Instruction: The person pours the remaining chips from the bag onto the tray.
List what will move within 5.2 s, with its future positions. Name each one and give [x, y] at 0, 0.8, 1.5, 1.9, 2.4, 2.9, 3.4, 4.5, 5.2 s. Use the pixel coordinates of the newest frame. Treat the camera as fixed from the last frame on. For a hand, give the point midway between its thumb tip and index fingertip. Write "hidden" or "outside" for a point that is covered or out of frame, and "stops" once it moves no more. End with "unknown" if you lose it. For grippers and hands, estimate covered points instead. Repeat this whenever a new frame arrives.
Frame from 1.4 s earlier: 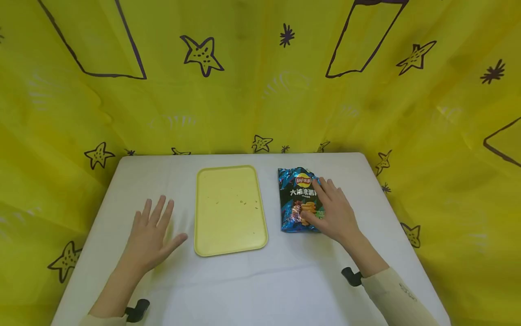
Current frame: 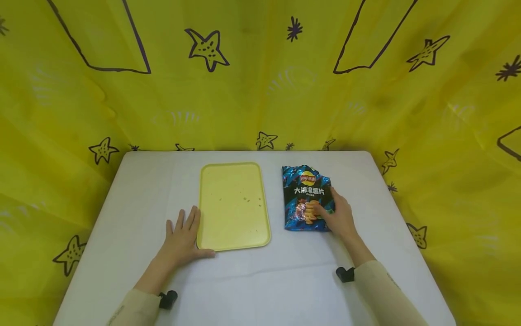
blue potato chip bag: [307, 198] [309, 199] [309, 200] [307, 199] [306, 197] [296, 193] [290, 192] [270, 193] [266, 191]
right hand: [328, 196] [338, 196] [338, 193] [335, 187] [334, 184] [324, 180] [318, 178] [289, 174] [277, 170]

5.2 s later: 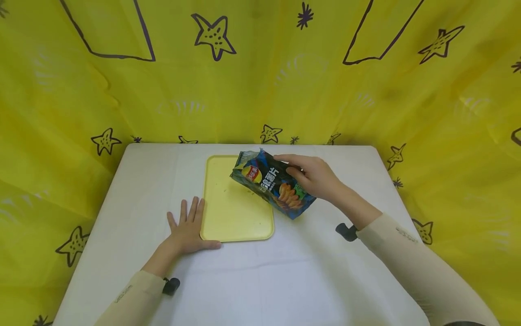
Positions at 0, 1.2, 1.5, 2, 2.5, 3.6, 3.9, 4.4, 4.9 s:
right hand: [285, 163] [277, 168] [274, 170] [268, 169] [264, 168] [259, 170] [261, 171] [263, 164] [263, 165]

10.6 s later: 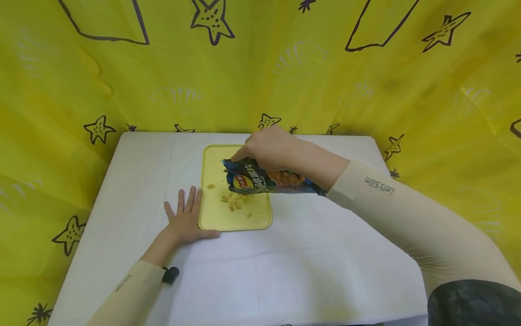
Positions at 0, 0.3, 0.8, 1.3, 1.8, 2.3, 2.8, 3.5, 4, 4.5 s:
blue potato chip bag: [267, 179] [267, 180] [267, 180] [266, 182] [263, 178] [264, 180] [262, 178] [263, 179] [258, 178] [254, 176]
right hand: [247, 159] [247, 160] [249, 161] [244, 161] [243, 161] [243, 160] [243, 158] [240, 162] [236, 164] [236, 171]

